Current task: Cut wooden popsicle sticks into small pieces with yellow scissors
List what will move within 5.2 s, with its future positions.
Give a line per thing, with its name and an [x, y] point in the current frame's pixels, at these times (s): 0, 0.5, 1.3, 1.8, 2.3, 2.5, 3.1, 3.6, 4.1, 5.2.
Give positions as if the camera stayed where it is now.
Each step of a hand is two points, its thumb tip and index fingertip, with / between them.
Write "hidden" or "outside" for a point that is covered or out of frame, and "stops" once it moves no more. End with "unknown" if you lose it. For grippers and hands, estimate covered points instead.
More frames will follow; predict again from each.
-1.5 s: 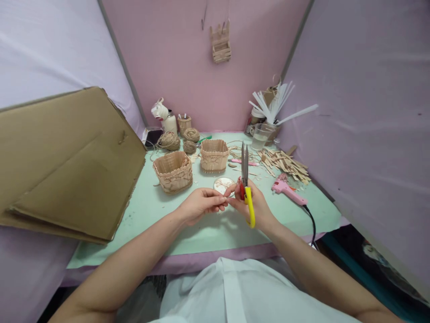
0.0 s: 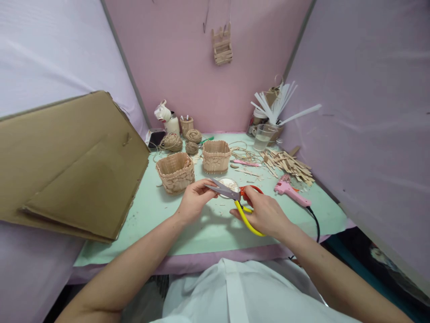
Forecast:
scissors with yellow and red handles: [239, 197] [240, 198] [247, 186] [248, 187] [236, 194] [234, 193] [234, 195] [236, 197] [240, 195] [241, 198]
small wooden stick piece: [215, 188] [216, 189] [227, 199] [228, 198] [212, 185] [213, 184] [213, 186] [214, 187] stops
left hand: [217, 191]/[217, 189] [219, 191]/[219, 189] [229, 199]/[228, 203] [228, 199]/[229, 200] [215, 183]/[215, 183] [214, 183]/[215, 182] [215, 184]/[217, 181] [217, 185]/[219, 185] [218, 188]/[220, 185] [218, 193]/[221, 192]
right hand: [235, 209]/[244, 202] [235, 209]/[245, 201] [230, 198]/[238, 195] [229, 197]/[240, 194] [233, 205]/[240, 197] [232, 204]/[240, 197] [230, 205]/[240, 198] [230, 205]/[240, 200] [238, 207]/[245, 199] [239, 208]/[247, 201]

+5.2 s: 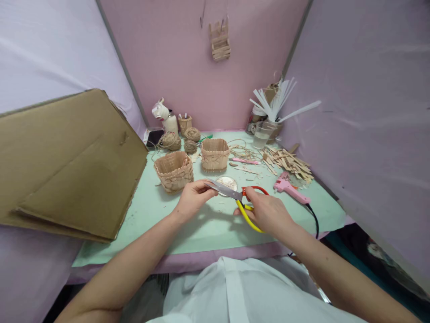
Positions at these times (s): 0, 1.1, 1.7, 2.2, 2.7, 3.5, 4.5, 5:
scissors with yellow and red handles: [240, 196] [244, 188] [238, 189] [237, 195] [238, 195] [243, 187] [234, 195] [235, 196]
small wooden stick piece: [214, 188] [226, 202] [220, 189] [213, 186] [213, 187] [226, 199] [212, 185] [212, 186]
left hand: [217, 192]/[219, 191] [228, 203]/[226, 206] [222, 191]/[220, 191] [215, 190]/[216, 186] [215, 190]/[217, 187] [228, 200]/[225, 204] [215, 186]/[215, 183] [216, 188]/[216, 185]
right hand: [238, 206]/[246, 200] [228, 202]/[234, 196] [231, 204]/[240, 197] [233, 205]/[242, 197] [235, 204]/[243, 201] [229, 199]/[233, 194] [230, 205]/[240, 198] [230, 204]/[240, 200]

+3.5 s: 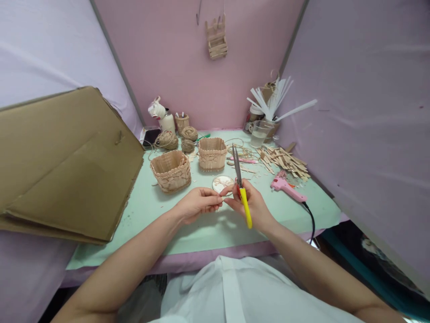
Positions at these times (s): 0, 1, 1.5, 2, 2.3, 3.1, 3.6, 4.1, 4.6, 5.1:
scissors with yellow and red handles: [241, 186] [232, 194] [233, 195] [234, 195] [235, 196] [262, 168] [265, 148] [267, 152] [316, 161] [258, 176]
small wooden stick piece: [223, 198] [209, 185] [209, 185] [210, 186] [211, 187] [215, 188] [221, 179] [223, 180] hidden hidden
left hand: [225, 199]/[223, 203] [212, 185]/[213, 182] [213, 187]/[213, 184] [212, 189]/[214, 185] [215, 190]/[217, 188] [218, 190]/[216, 193] [221, 179]/[220, 181] [220, 181]/[224, 181] [217, 177]/[220, 176] [210, 174]/[216, 170]
right hand: [226, 199]/[231, 193] [228, 204]/[237, 197] [228, 203]/[237, 199] [231, 203]/[238, 197] [232, 203]/[241, 202] [249, 176]/[257, 179] [252, 153]/[258, 157] [255, 155]/[261, 160] [291, 162]/[298, 169] [251, 183]/[261, 186]

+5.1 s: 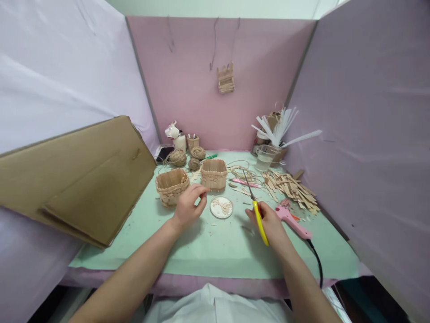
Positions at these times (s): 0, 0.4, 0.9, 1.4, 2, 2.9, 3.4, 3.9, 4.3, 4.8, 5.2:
scissors with yellow and red handles: [255, 202] [248, 203] [245, 204] [246, 203] [256, 204] [256, 203] [246, 205] [238, 220] [239, 222] [234, 221] [234, 222]
wooden popsicle stick: hidden hidden [170, 162] [205, 200] [201, 203] [204, 203] [208, 205] [218, 218] [219, 218] [220, 224] [223, 227]
left hand: [205, 195]/[210, 191] [173, 174]/[175, 173] [167, 154]/[170, 154] [203, 179]/[202, 182] [213, 191]/[212, 194] [211, 191]/[214, 193] [215, 195]/[216, 194] [222, 204]/[222, 204] [221, 203]/[221, 204] [223, 210]/[222, 210] [225, 212]/[223, 213]
right hand: [247, 209]/[257, 214] [243, 210]/[254, 215] [241, 211]/[251, 216] [241, 210]/[252, 215] [247, 209]/[254, 212] [245, 210]/[252, 211] [239, 215]/[249, 216] [235, 236]/[243, 241] [236, 233]/[244, 243] [230, 237]/[241, 241] [230, 242]/[242, 243]

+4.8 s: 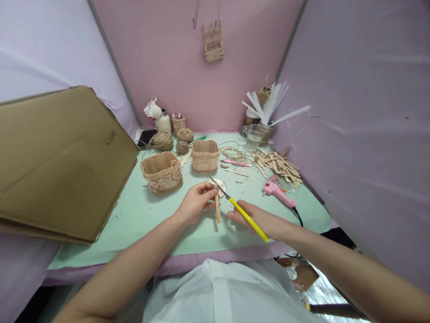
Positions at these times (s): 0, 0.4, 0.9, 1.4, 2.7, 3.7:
scissors with yellow and red handles: [230, 200] [230, 201] [229, 201] [230, 202] [252, 191] [254, 182]
wooden popsicle stick: [217, 205] [219, 207] [219, 208] [220, 209] [208, 196] [223, 191]
left hand: [220, 190]/[217, 191] [222, 193]/[219, 193] [221, 194]/[220, 196] [222, 196]/[221, 196] [212, 181]/[210, 183] [212, 185]/[208, 185]
right hand: [228, 215]/[238, 217] [228, 219]/[238, 219] [225, 210]/[234, 219] [227, 216]/[243, 223] [253, 196]/[261, 213] [233, 197]/[240, 199]

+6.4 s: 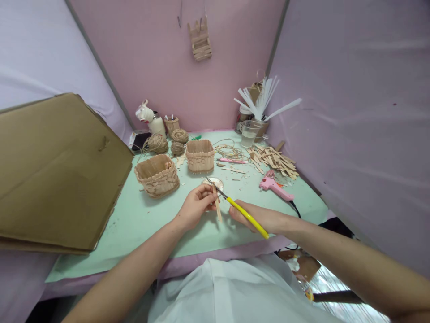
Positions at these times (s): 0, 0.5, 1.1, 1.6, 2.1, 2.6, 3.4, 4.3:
scissors with yellow and red handles: [228, 199] [224, 200] [223, 200] [223, 200] [223, 201] [227, 201] [245, 191] [231, 206]
wooden popsicle stick: [217, 203] [216, 208] [216, 209] [216, 207] [216, 208] [212, 210] [198, 189] [215, 194]
left hand: [218, 195]/[217, 193] [219, 197]/[218, 199] [216, 198]/[216, 199] [217, 200]/[218, 199] [217, 200]/[218, 198] [217, 200]/[217, 200] [202, 181]/[204, 180] [217, 194]/[220, 200]
right hand: [228, 218]/[241, 219] [222, 213]/[237, 219] [219, 212]/[238, 219] [217, 209]/[234, 219] [218, 211]/[237, 220] [224, 212]/[242, 219] [243, 210]/[242, 203] [230, 220]/[237, 222]

